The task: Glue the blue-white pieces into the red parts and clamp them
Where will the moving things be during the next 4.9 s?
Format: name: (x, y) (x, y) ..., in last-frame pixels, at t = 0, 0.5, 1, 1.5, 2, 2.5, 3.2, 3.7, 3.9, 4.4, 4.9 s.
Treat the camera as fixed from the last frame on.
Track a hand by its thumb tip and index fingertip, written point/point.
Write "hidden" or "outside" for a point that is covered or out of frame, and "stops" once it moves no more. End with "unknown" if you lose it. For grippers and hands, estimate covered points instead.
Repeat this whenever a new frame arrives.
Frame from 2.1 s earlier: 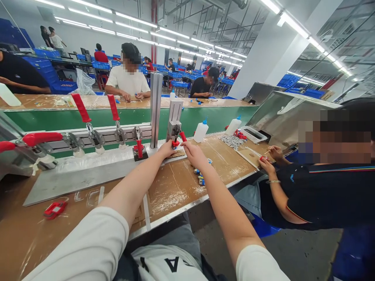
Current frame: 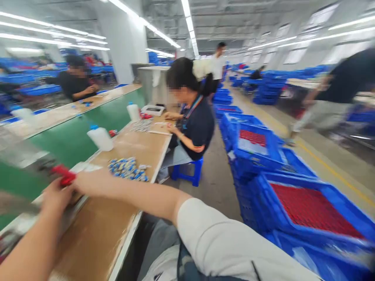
red toggle clamp handle: (64, 175) (77, 180) stops
right hand: (80, 186)/(85, 191) (85, 187)/(98, 184) outside outside outside outside outside outside outside outside outside

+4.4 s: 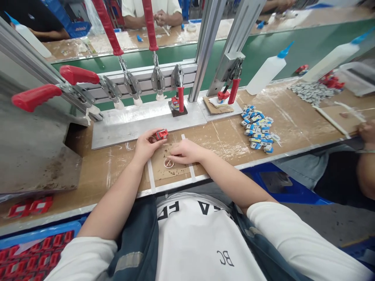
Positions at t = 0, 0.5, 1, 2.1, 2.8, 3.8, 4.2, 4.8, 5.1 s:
red plastic part: (161, 135) (176, 114) (173, 111) (176, 127) (177, 124) (172, 107) (173, 103) (174, 100) (176, 101)
red toggle clamp handle: (181, 99) (185, 99) (186, 94) (186, 94) (186, 94) (186, 94) (185, 94) (190, 90) (187, 96)
left hand: (166, 141)/(163, 130) (180, 119)/(180, 112) (180, 115)/(177, 110) (181, 132)/(179, 122) (178, 129)/(178, 122) (180, 111)/(178, 104) (177, 107)/(174, 101) (178, 102)/(177, 98) (178, 103)/(177, 97)
right hand: (168, 160)/(181, 159) (185, 95)/(191, 98) (223, 100)/(221, 102) (185, 126)/(188, 121) (185, 124)/(180, 122) (177, 101)/(180, 114) (187, 87)/(180, 86) (187, 78)/(180, 77) (186, 91)/(180, 87)

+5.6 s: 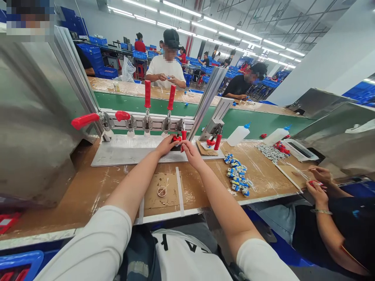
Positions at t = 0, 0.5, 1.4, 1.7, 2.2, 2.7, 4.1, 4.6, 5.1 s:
red plastic part: hidden hidden hidden hidden (154, 163) (163, 166) (163, 168) (164, 165) (162, 164)
red plastic part: hidden hidden (45, 230) (110, 182) (117, 174) stops
red plastic part: hidden hidden (57, 236) (119, 193) (114, 186) stops
thin glue stick: hidden hidden hidden hidden hidden (162, 188) (172, 164) (165, 187) hidden
left hand: (177, 141)/(177, 136) (164, 172)/(162, 170) (67, 232)/(55, 219) (123, 197)/(121, 187) (157, 170)/(157, 160) (167, 170)/(168, 163) (167, 172)/(168, 165) (167, 168)/(167, 161) (169, 167)/(166, 160)
right hand: (181, 144)/(176, 145) (176, 150)/(175, 148) (175, 168)/(172, 163) (184, 160)/(182, 158) (186, 160)/(189, 164) (163, 186)/(171, 187) (174, 160)/(181, 166) (163, 184)/(173, 188) (227, 160)/(229, 160)

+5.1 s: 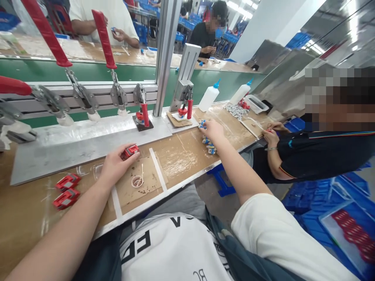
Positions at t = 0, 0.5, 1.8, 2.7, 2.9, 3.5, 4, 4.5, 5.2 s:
red plastic part: (130, 151) (130, 153) (124, 156) (180, 119) (176, 115) (179, 110) (181, 110) (190, 96) (206, 71)
blue-white piece: (202, 124) (186, 136) (141, 149) hidden hidden (187, 137) (184, 141) (180, 145) (179, 145)
red toggle clamp handle: (190, 109) (190, 109) (190, 109) (190, 109) (195, 108) (201, 93) (190, 109) (204, 99) (200, 56)
left hand: (139, 153)/(136, 145) (137, 155)/(137, 152) (119, 144)/(129, 153) (184, 125)/(181, 122) (178, 119)/(174, 118) (186, 114)/(179, 112) (186, 116)/(179, 115) (212, 105)/(206, 108) (205, 62)/(202, 64)
right hand: (202, 128)/(203, 128) (188, 137)/(184, 138) (138, 160)/(124, 146) (197, 108)/(194, 119) (199, 105)/(199, 112) (209, 94)/(206, 88) (187, 144)/(187, 140) (177, 150)/(177, 143) (181, 151)/(178, 143)

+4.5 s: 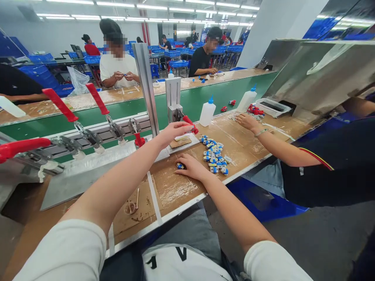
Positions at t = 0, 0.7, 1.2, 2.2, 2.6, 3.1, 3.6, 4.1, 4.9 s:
red plastic part: (195, 130) (195, 130) (195, 130) (195, 130) (195, 130) (195, 130) (195, 130) (184, 128) hidden
red plastic part: (178, 119) (185, 97) (171, 135) (136, 166) (136, 173) (149, 163) (165, 149) (169, 131) (178, 128)
blue-white piece: (180, 165) (179, 165) (182, 155) (156, 166) (155, 168) (161, 163) (170, 151) hidden hidden
red toggle clamp handle: (188, 121) (177, 86) (177, 86) (177, 86) (177, 86) (177, 86) (177, 86) (177, 86) (189, 104)
left hand: (194, 127)/(193, 129) (180, 91)/(182, 91) (172, 128)/(174, 137) (132, 155)/(146, 162) (133, 165)/(145, 170) (153, 162)/(153, 164) (172, 152)/(168, 150) (175, 134)/(171, 132) (182, 133)/(178, 130)
right hand: (175, 172)/(174, 164) (178, 173)/(176, 164) (180, 163)/(180, 156) (145, 181)/(145, 160) (146, 182)/(144, 156) (157, 172)/(154, 157) (169, 157)/(167, 143) (187, 137)/(179, 131) (183, 98)/(179, 97)

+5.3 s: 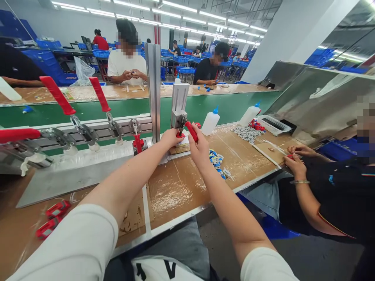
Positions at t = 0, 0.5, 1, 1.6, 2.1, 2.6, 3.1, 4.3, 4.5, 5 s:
red plastic part: (58, 209) (58, 209) (58, 209) (58, 209) (72, 192) (115, 174) (120, 184) (121, 186) stops
thin glue stick: hidden hidden hidden hidden hidden hidden (122, 208) (125, 181) (128, 180) (124, 180)
red toggle clamp handle: (192, 132) (191, 132) (186, 136) stops
left hand: (183, 140)/(180, 138) (183, 140)/(180, 138) (182, 142)/(179, 140) (68, 194)/(63, 188) (77, 195)/(70, 197) (118, 179)/(119, 172) (126, 188)/(126, 180) (129, 190)/(129, 182) stops
right hand: (190, 135)/(192, 122) (188, 134)/(188, 126) (182, 140)/(184, 143) (127, 180)/(144, 185) (114, 210)/(130, 204) (115, 216)/(130, 212) (120, 203)/(135, 200) (127, 175)/(137, 180) (130, 174)/(140, 178) (125, 175)/(136, 181)

